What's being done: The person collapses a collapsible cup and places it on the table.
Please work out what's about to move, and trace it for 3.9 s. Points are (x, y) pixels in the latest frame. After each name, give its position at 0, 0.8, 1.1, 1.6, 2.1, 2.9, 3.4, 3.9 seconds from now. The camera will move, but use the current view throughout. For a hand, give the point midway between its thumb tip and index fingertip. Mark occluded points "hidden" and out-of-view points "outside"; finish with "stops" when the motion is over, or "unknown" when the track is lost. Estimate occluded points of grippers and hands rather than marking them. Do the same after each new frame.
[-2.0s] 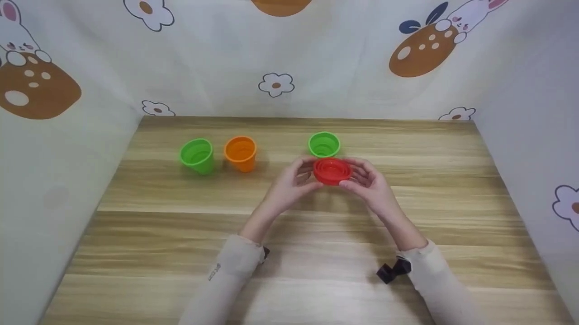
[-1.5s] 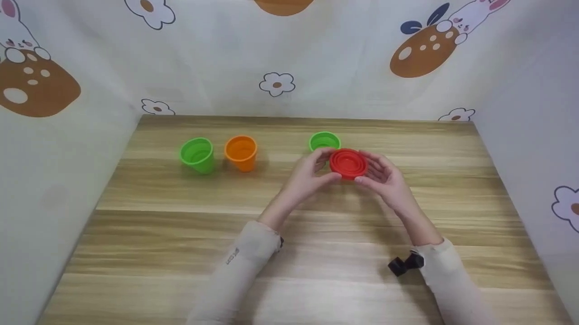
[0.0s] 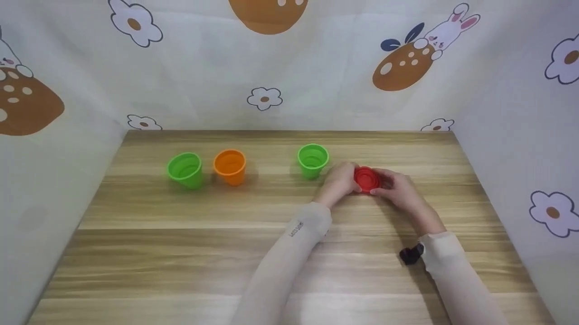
red collapsible cup: (365, 180) (366, 182) (366, 184) (369, 187) (373, 190) stops
left hand: (356, 183) (355, 186) (354, 186) (361, 181) (347, 156) (302, 150) (300, 159) (307, 164)
right hand: (369, 183) (370, 183) (369, 183) (371, 178) (363, 159) (330, 156) (319, 163) (320, 161)

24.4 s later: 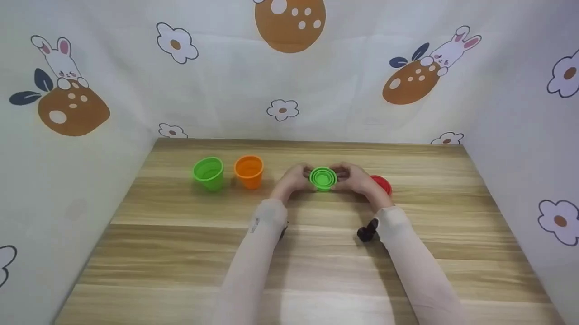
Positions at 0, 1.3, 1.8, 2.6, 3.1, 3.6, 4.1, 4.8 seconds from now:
orange collapsible cup: (250, 172) (250, 172) (250, 172) (252, 173) (257, 173) (277, 167) (301, 179) (313, 186)
left hand: (312, 183) (275, 146) (253, 154) (248, 167) (249, 167) (269, 160) (292, 166) (308, 180)
right hand: (327, 180) (302, 160) (272, 166) (257, 172) (262, 170) (282, 161) (304, 172) (320, 180)

